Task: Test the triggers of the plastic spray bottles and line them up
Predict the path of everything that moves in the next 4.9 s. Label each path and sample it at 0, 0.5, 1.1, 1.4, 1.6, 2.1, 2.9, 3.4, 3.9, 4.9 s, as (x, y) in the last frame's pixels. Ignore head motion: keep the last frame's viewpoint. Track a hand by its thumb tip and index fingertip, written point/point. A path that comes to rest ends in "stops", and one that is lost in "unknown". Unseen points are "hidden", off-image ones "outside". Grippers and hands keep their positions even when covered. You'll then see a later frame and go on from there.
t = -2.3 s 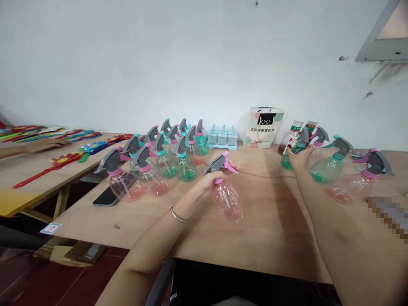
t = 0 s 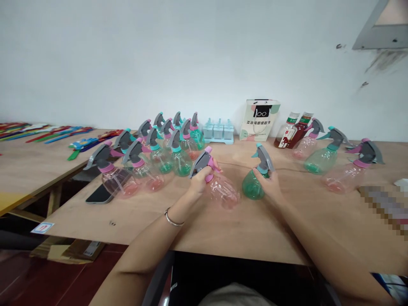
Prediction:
pink spray bottle: (218, 182) (169, 178) (169, 173) stops
green spray bottle: (256, 176) (257, 177) (256, 176) (255, 176) (248, 176) (230, 181) (230, 184) (233, 185) (233, 187) (224, 154)
pink spray bottle: (349, 170) (349, 170) (349, 170) (349, 170) (349, 170) (349, 170) (296, 168) (273, 167) stops
left hand: (216, 170)/(217, 168) (174, 158)/(172, 156) (174, 159)/(142, 148) (189, 183)/(165, 164) (232, 185)/(219, 159) (242, 162)/(241, 157) (233, 155)/(236, 153) (229, 160)/(233, 157) (231, 160)/(233, 161) (226, 139)/(230, 136)
right hand: (252, 169)/(255, 167) (254, 170)/(257, 168) (255, 170)/(257, 168) (253, 171)/(256, 165) (247, 177)/(252, 166) (320, 158)/(343, 149) unknown

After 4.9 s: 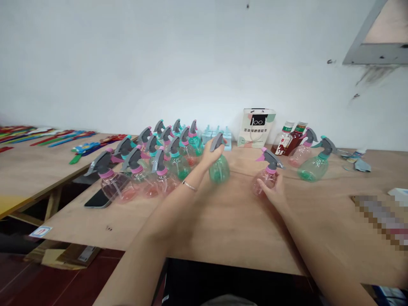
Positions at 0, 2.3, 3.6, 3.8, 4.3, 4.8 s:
green spray bottle: (219, 162) (215, 144) stops
pink spray bottle: (266, 176) (229, 188) (228, 198) (228, 197) (224, 191) (206, 158)
green spray bottle: (316, 162) hidden (260, 180) stops
left hand: (222, 147)/(226, 144) (236, 166)/(241, 159) (231, 177)/(234, 177) (230, 175)/(233, 176) (224, 171)/(227, 173) (213, 149)/(209, 144)

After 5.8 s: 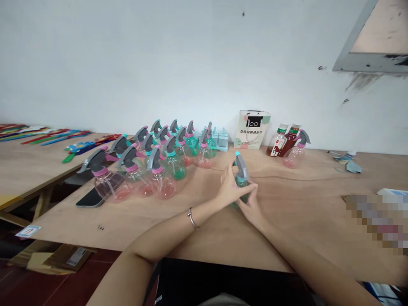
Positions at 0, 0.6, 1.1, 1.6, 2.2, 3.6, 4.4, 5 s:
green spray bottle: (240, 183) (215, 185) (215, 190) (216, 198) (212, 192) (195, 168) (201, 165) (202, 170)
pink spray bottle: (296, 150) (297, 149) (265, 170) (254, 178) (254, 178) (254, 179) (250, 178) (249, 179)
left hand: (254, 186)/(237, 161) (218, 170)/(224, 163) (214, 173)/(221, 165) (213, 177)/(217, 173) (211, 174)/(215, 171) (200, 160)/(193, 153) (206, 167)/(197, 157) (204, 173)/(197, 164)
right hand: (234, 197)/(244, 180) (288, 148)/(309, 146) (260, 179)/(268, 167) (249, 187)/(257, 171) (249, 187)/(256, 171) (249, 187)/(257, 171) (245, 170)/(242, 153) (253, 164)/(247, 154)

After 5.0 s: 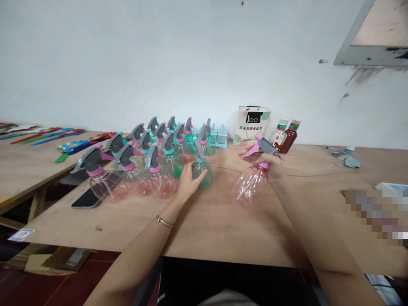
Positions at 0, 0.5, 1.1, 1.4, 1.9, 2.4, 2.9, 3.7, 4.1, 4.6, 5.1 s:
pink spray bottle: (205, 146) (205, 146) (205, 146) (205, 146) (205, 146) (205, 146) (205, 146) (205, 146) (205, 146) (204, 147) (212, 171)
green spray bottle: (201, 167) (202, 168) (202, 168) (202, 167) (202, 168) (203, 168) (204, 168) (221, 176) (235, 185) (245, 188) (250, 190)
pink spray bottle: (252, 177) (251, 183) (248, 177) (246, 178) (252, 173) (287, 163) (296, 155) (296, 148) stops
left hand: (204, 170)/(197, 162) (205, 171)/(197, 163) (206, 171)/(198, 163) (206, 170)/(197, 163) (206, 170)/(198, 163) (207, 172)/(199, 164) (208, 172)/(200, 165) (228, 187)/(217, 171) (238, 199)/(229, 180) (215, 145)/(199, 138) (220, 171)/(212, 160)
right hand: (255, 161)/(248, 151) (256, 164)/(255, 159) (252, 162)/(249, 156) (251, 164)/(249, 160) (252, 157)/(248, 152) (289, 146)/(289, 144) (286, 156)/(301, 157) (249, 167)/(255, 152) (228, 178)/(225, 161) (245, 166)/(238, 155) (251, 168)/(244, 161)

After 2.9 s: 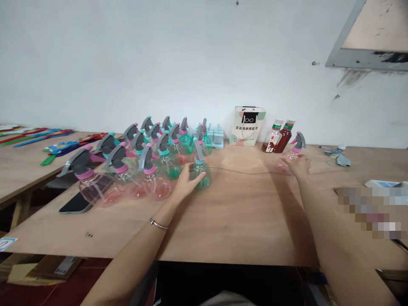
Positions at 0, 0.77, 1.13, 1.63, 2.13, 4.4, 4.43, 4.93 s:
pink spray bottle: (200, 144) (200, 144) (200, 144) (200, 148) (208, 171) stops
green spray bottle: (200, 169) (217, 176) (231, 185) (241, 188) (247, 191) (302, 166) (302, 166) (304, 161)
left hand: (204, 173)/(197, 166) (224, 187)/(214, 171) (234, 199)/(226, 181) (211, 146)/(196, 138) (216, 172)/(208, 161) unknown
right hand: (281, 156)/(296, 157) (245, 167)/(251, 152) (224, 178)/(221, 162) (241, 166)/(234, 156) (247, 169)/(240, 161) (305, 148)/(305, 149) (304, 148)/(305, 149) (303, 152)/(310, 153)

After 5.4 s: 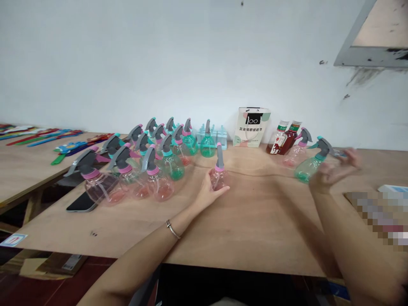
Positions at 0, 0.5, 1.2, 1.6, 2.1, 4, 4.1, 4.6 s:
green spray bottle: (207, 141) (207, 141) (210, 145) (211, 178) (215, 179) (214, 181) (213, 180) (233, 188)
pink spray bottle: (217, 173) (239, 188) (250, 191) (249, 184) hidden (334, 180) stops
left hand: (227, 188)/(216, 169) (245, 209)/(232, 184) (214, 146)/(208, 140) (216, 179)/(210, 166) (219, 185)/(214, 170) (220, 185)/(215, 169) (219, 186)/(215, 169) (234, 205)/(233, 175)
right hand: (305, 159)/(323, 146) (231, 172)/(230, 158) (251, 167)/(245, 160) (253, 165)/(248, 154) unknown

